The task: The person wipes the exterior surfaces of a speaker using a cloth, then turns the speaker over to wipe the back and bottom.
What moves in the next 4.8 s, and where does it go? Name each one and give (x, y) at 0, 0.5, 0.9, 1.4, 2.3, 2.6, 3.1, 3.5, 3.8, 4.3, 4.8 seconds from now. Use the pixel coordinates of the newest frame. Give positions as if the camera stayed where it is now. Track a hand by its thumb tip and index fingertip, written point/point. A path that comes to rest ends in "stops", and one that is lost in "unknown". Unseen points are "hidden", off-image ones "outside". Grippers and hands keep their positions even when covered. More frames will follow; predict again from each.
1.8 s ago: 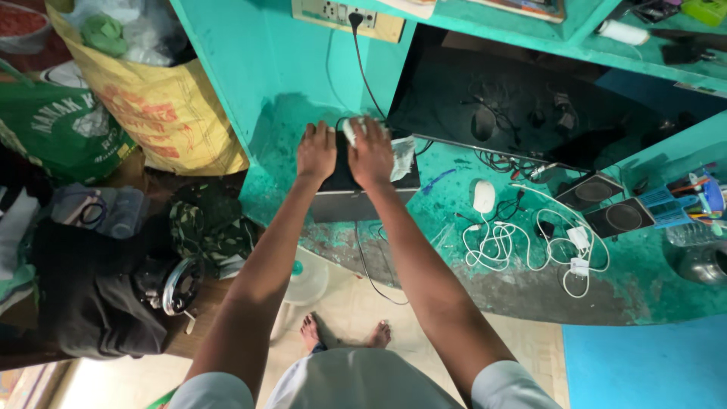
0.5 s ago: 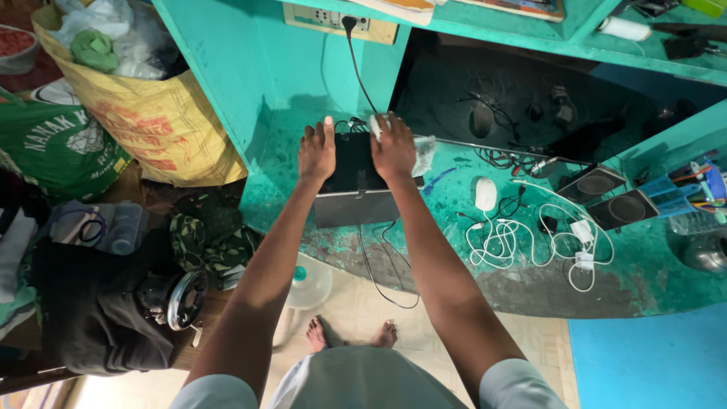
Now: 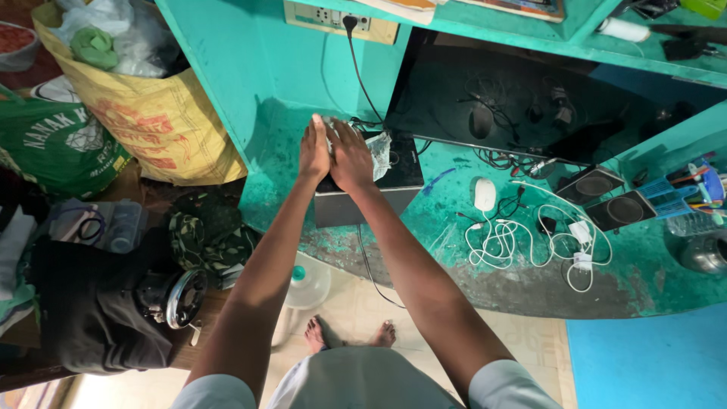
white wiping cloth: (363, 148) (356, 152) (370, 145) (407, 132) (370, 155) (394, 143) (402, 136) (394, 136) (377, 148) (371, 148) (415, 145)
left hand: (318, 120)/(314, 115) (294, 120)/(320, 116) (315, 118)/(311, 117) (328, 128)/(323, 118) (301, 118)/(319, 124) (304, 120)/(320, 127) (317, 134)/(311, 116) (310, 123)/(323, 132) (302, 122)/(316, 129) (303, 122)/(314, 126) (302, 129)/(301, 132)
right hand: (328, 146)/(326, 120) (325, 164)/(322, 136) (340, 148)/(340, 121) (408, 137)/(413, 121) (342, 165)/(338, 137) (375, 148)/(378, 126) (404, 134)/(406, 119) (396, 137)/(399, 122) (343, 149)/(340, 127) (343, 156)/(340, 131) (418, 138)/(409, 144)

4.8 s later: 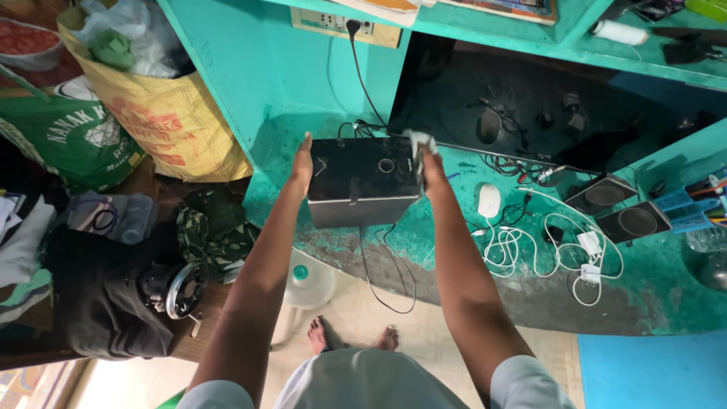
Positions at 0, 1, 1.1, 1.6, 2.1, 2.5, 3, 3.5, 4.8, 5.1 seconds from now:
black box speaker: (362, 181) (365, 184) (365, 183) (365, 185) (368, 199) (365, 198) (364, 200) (362, 201) stops
white wiping cloth: (420, 150) (410, 221) (410, 221) (409, 222) (418, 162) (420, 168) (421, 172) (411, 162) (399, 160) (393, 165)
left hand: (308, 131)/(308, 134) (314, 164)/(338, 171) (314, 163)/(337, 170) (311, 165)/(333, 170) (306, 170)/(318, 166) (318, 165)/(318, 151) (320, 169)/(317, 155) (323, 165)/(316, 153) stops
right hand: (423, 142)/(415, 148) (413, 172)/(400, 176) (411, 173)/(399, 177) (405, 175)/(398, 176) (414, 158)/(398, 161) (410, 163)/(412, 158) (408, 167)/(412, 164) (403, 162)/(410, 151) (391, 171)/(392, 149) (377, 171)/(374, 147)

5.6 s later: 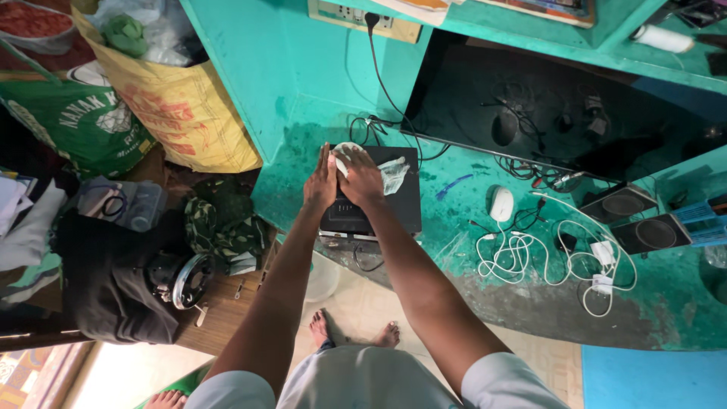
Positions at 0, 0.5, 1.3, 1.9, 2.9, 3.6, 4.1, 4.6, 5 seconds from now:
white wiping cloth: (369, 166) (405, 160) (397, 168) (393, 166) (375, 181) (385, 185) (361, 205) (411, 182) (409, 181)
left hand: (331, 159)/(325, 144) (335, 160)/(326, 143) (338, 159)/(338, 144) (341, 161)/(340, 144) (332, 157)/(336, 144) stops
right hand: (337, 168)/(336, 151) (392, 165)/(396, 146) (375, 170)/(378, 152) (370, 170)/(372, 152) (348, 190)/(346, 174) (366, 193)/(364, 173) (324, 205)/(332, 178) (391, 183)/(400, 161) (393, 187)/(403, 164)

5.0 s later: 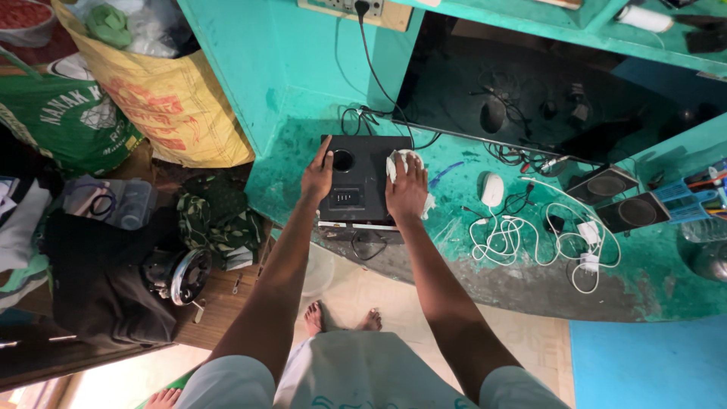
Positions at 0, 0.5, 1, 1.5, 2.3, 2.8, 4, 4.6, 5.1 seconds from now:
white wiping cloth: (404, 170) (398, 146) (400, 169) (397, 150) (394, 184) (386, 152) (380, 157) (378, 183) (376, 166)
right hand: (389, 177)/(398, 153) (390, 156)/(391, 133) (390, 178)/(396, 160) (388, 162)/(392, 139) (373, 197)/(376, 172) (365, 162)/(366, 136) (356, 165)/(358, 139) (354, 194)/(360, 168) (351, 173)/(355, 148)

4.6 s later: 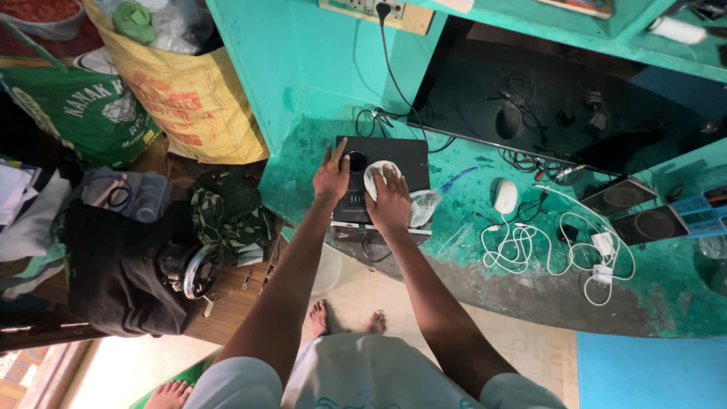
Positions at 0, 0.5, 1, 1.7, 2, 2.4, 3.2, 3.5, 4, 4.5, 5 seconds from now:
white wiping cloth: (392, 184) (390, 166) (387, 178) (370, 195) (363, 174) (369, 157) (419, 159) (385, 179) (379, 198) (373, 202) (393, 200)
left hand: (347, 156)/(343, 135) (353, 161)/(342, 140) (343, 157)/(342, 141) (322, 156)/(333, 144) (316, 158)/(327, 145) (329, 153)/(333, 143) (354, 159)/(350, 139) (346, 150)/(351, 137) (341, 152)/(341, 137) (336, 151)/(338, 136) (347, 154)/(349, 142)
right hand: (367, 194)/(374, 169) (365, 172)/(369, 148) (362, 184)/(366, 159) (335, 193)/(340, 176) (328, 170)/(331, 158) (336, 154)/(342, 136) (398, 151)/(405, 135) (350, 181)/(356, 164) (360, 221)/(344, 200) (348, 226)/(335, 203) (370, 223)/(365, 195)

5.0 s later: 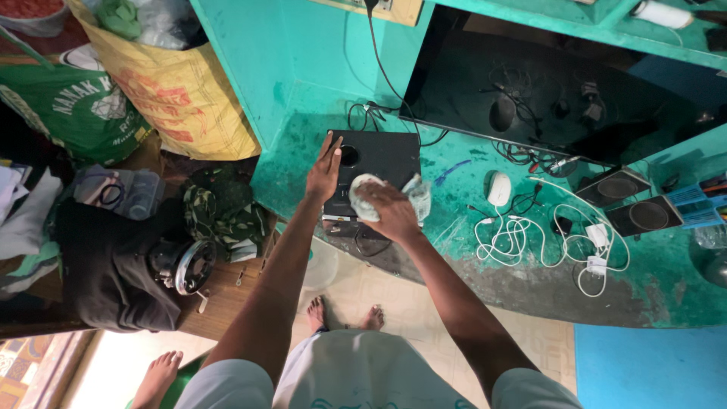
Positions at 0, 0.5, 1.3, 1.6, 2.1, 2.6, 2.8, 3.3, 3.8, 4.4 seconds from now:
white wiping cloth: (384, 197) (384, 172) (384, 162) (393, 160) (406, 152) (382, 166) (389, 158) (417, 151) (434, 190) (444, 190)
left hand: (337, 151)/(340, 138) (347, 159)/(341, 138) (352, 163)/(346, 138) (352, 164)/(347, 142) (351, 161)/(348, 142) (348, 159)/(347, 142) (349, 160)/(347, 142) (349, 160)/(348, 142) (349, 160)/(348, 142) (322, 151)/(326, 148)
right hand: (362, 220)/(356, 192) (356, 177)/(361, 152) (355, 166)/(357, 142) (367, 168)/(372, 139) (395, 162)/(407, 140) (357, 173)/(360, 147) (362, 166)/(368, 138) (409, 152)/(421, 133) (433, 171)/(446, 159) (420, 153)/(401, 156)

